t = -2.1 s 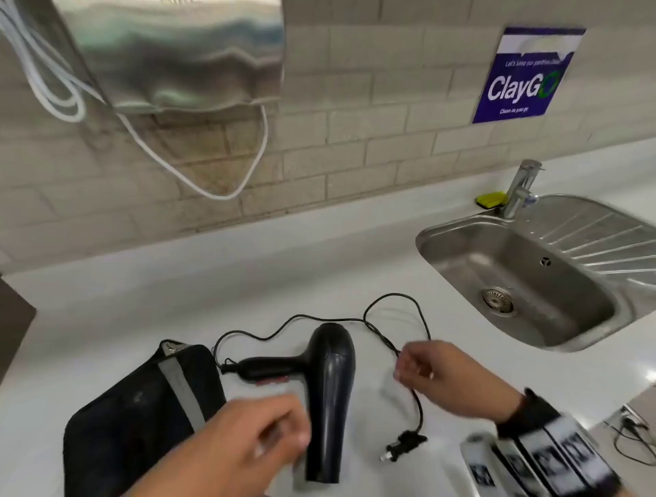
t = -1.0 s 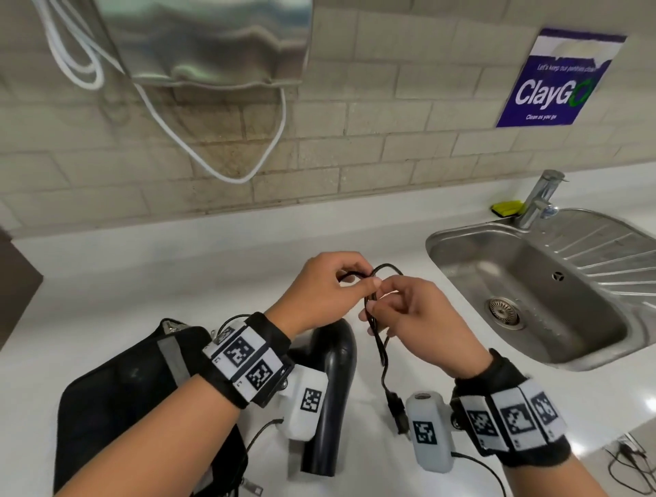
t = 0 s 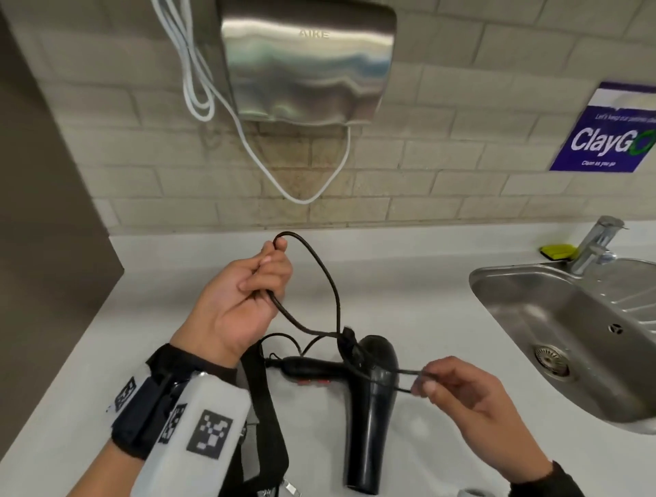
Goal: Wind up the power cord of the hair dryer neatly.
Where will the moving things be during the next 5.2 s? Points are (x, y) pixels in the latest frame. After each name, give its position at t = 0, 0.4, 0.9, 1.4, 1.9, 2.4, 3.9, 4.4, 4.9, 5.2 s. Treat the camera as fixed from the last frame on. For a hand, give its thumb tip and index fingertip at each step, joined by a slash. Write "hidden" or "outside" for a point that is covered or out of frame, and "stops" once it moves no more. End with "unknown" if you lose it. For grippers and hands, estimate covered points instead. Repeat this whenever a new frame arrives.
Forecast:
black hair dryer: (369, 387) (369, 387) (369, 387) (369, 387) (369, 387) (369, 387) (368, 375) (324, 384) (286, 405) (290, 409)
black power cord of the hair dryer: (330, 323) (351, 335) (335, 333) (357, 313) (383, 292) (403, 310) (401, 272) (355, 299) (315, 238) (292, 262)
left hand: (290, 258)/(286, 242) (327, 273)/(332, 264) (305, 265)/(308, 256) (334, 316)/(340, 341) (282, 367)/(272, 404) (271, 358)/(274, 388) (260, 271)/(259, 291) (298, 257)/(278, 274) (285, 262)/(282, 304) (259, 266)/(263, 305)
right hand: (424, 384)/(421, 381) (380, 355)/(373, 384) (375, 444)/(346, 371) (428, 274)/(377, 276) (454, 203)/(447, 204) (428, 220)/(403, 222) unknown

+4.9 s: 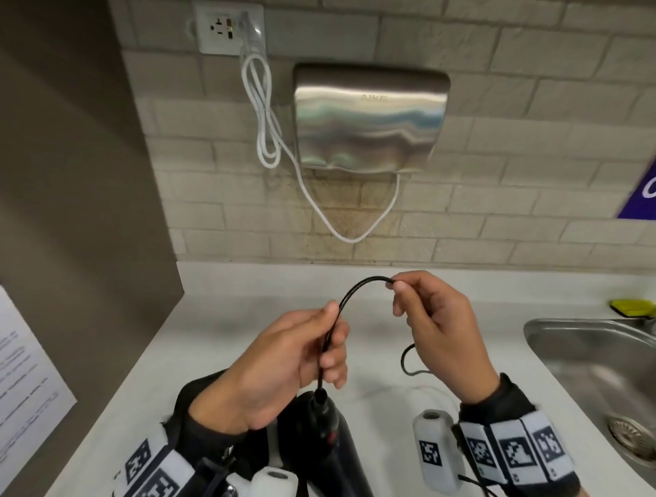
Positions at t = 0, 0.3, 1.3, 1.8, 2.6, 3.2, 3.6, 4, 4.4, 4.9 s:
black hair dryer: (328, 446) (332, 451) (332, 466) (325, 475) (321, 467) (325, 470) (327, 474) (324, 477) (322, 475) (324, 484)
black power cord of the hair dryer: (369, 281) (344, 301) (338, 378) (335, 351) (327, 358) (327, 401) (327, 401) (328, 365) stops
left hand: (341, 303)/(337, 342) (316, 304)/(318, 342) (325, 328)/(360, 334) (310, 326)/(330, 369) (283, 334)/(314, 348) (299, 334)/(325, 338) (320, 346)/(345, 355) (324, 353)/(352, 368) (321, 350)/(345, 378) (317, 359)/(343, 384)
right hand: (397, 284)/(387, 291) (367, 321)/(363, 332) (361, 389)/(356, 401) (347, 332)/(336, 326) (370, 422)/(365, 419) (380, 465)/(375, 475) (374, 423)/(361, 423) (354, 351)/(341, 358) (358, 342)/(349, 352) (347, 350)/(329, 334)

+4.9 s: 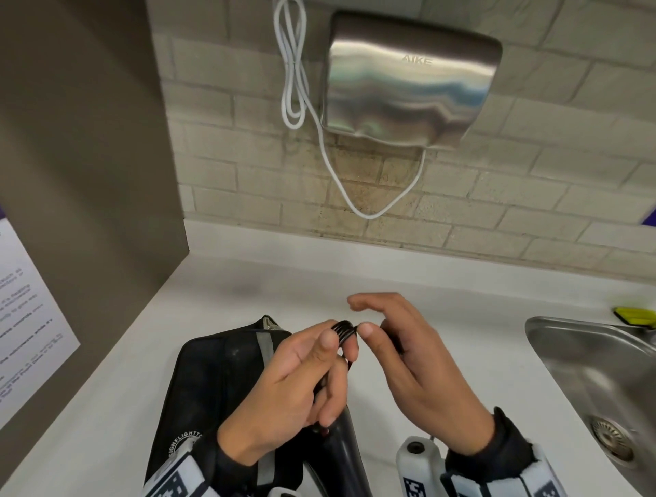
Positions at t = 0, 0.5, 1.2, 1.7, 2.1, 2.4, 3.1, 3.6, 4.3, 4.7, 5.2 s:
black hair dryer: (334, 453) (336, 453) (335, 448) (342, 434) (342, 449) (336, 453) (339, 467) (336, 460) (332, 453) (332, 454) (331, 459)
black power cord of the hair dryer: (344, 336) (347, 345) (336, 348) (327, 338) (337, 347) (337, 351) (360, 369) (360, 376) (354, 376) (360, 377) (364, 388)
left hand: (337, 330)/(357, 358) (337, 328)/(341, 372) (323, 343)/(337, 361) (301, 325)/(318, 365) (321, 330)/(350, 363) (330, 333)/(356, 340) (368, 375)/(367, 397) (357, 359)/(361, 391) (332, 375)/(339, 393) (336, 366)/(339, 395) (350, 376)/(343, 404)
right hand: (364, 324)/(346, 306) (358, 329)/(337, 335) (357, 340)/(352, 338) (380, 431)/(371, 423) (382, 446)/(351, 431) (355, 429)/(347, 429) (364, 386)/(362, 348) (373, 370)/(350, 371) (371, 376)/(352, 379) (371, 375)/(356, 379) (402, 338)/(394, 341)

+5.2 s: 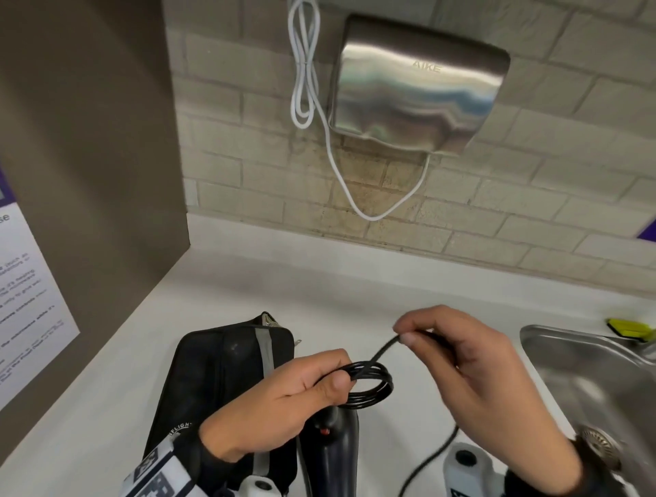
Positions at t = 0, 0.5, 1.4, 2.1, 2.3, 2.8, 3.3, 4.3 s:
black hair dryer: (330, 451) (327, 447) (332, 440) (330, 442) (332, 443) (327, 429) (324, 428) (332, 439)
black power cord of the hair dryer: (365, 383) (357, 379) (354, 357) (357, 352) (355, 351) (335, 338) (328, 339) (352, 347)
left hand: (352, 371)/(343, 398) (334, 363)/(334, 391) (338, 336)/(357, 357) (343, 334)/(351, 363) (343, 335)/(351, 364) (314, 319)/(326, 342) (308, 321)/(322, 343) (340, 335)/(347, 359)
right hand: (404, 336)/(396, 339) (371, 357)/(347, 356) (345, 381)/(369, 350) (347, 378)/(342, 372) (364, 367)/(347, 397) (430, 410)/(401, 423) (468, 360)/(447, 388) (358, 396)/(357, 375)

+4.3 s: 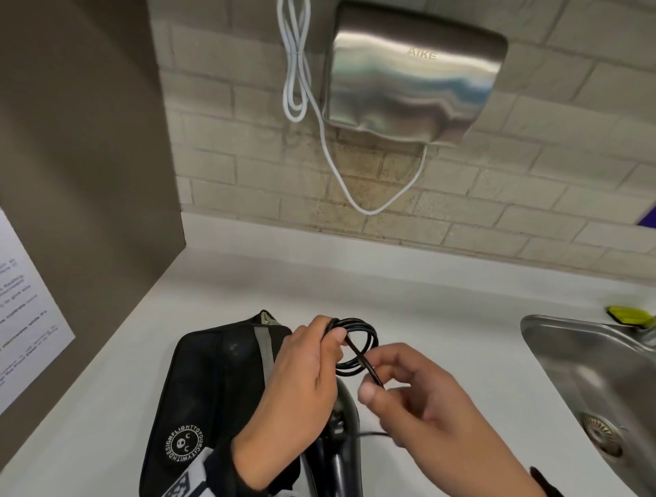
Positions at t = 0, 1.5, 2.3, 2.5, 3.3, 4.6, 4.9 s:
black hair dryer: (334, 441) (334, 443) (333, 434) (333, 432) (332, 432) (335, 410) (337, 412)
black power cord of the hair dryer: (352, 346) (355, 364) (344, 347) (342, 345) (342, 341) (327, 326) (330, 331)
left hand: (340, 333)/(348, 358) (350, 350)/(341, 381) (333, 329)/(347, 347) (334, 325)/(347, 346) (325, 321)/(335, 333) (310, 313)/(326, 322) (315, 316)/(331, 324)
right hand: (359, 396)/(357, 375) (364, 324)/(355, 332) (338, 364)/(372, 341) (342, 359)/(340, 348) outside/(411, 458) (430, 452)/(431, 476) (430, 392)/(438, 390)

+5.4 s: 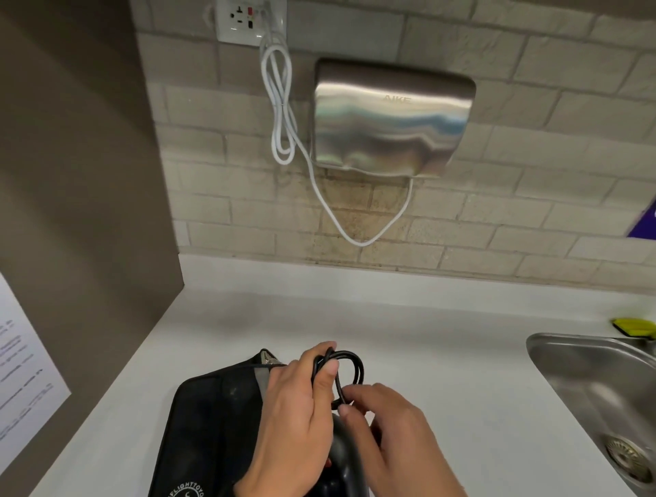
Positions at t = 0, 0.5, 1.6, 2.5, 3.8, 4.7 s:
black hair dryer: (342, 466) (338, 468) (343, 481) (340, 472) (337, 469) (349, 471)
black power cord of the hair dryer: (340, 377) (333, 385) (349, 414) (336, 388) (336, 378) (346, 387)
left hand: (330, 372)/(343, 340) (321, 375)/(335, 373) (356, 398)/(344, 415) (338, 376)/(346, 374) (332, 356)/(332, 365) (353, 372)/(358, 355)
right hand: (336, 416)/(325, 407) (356, 427)/(343, 410) (361, 367)/(349, 380) (338, 404)/(356, 381) (523, 396)/(490, 387) (364, 427)/(352, 415)

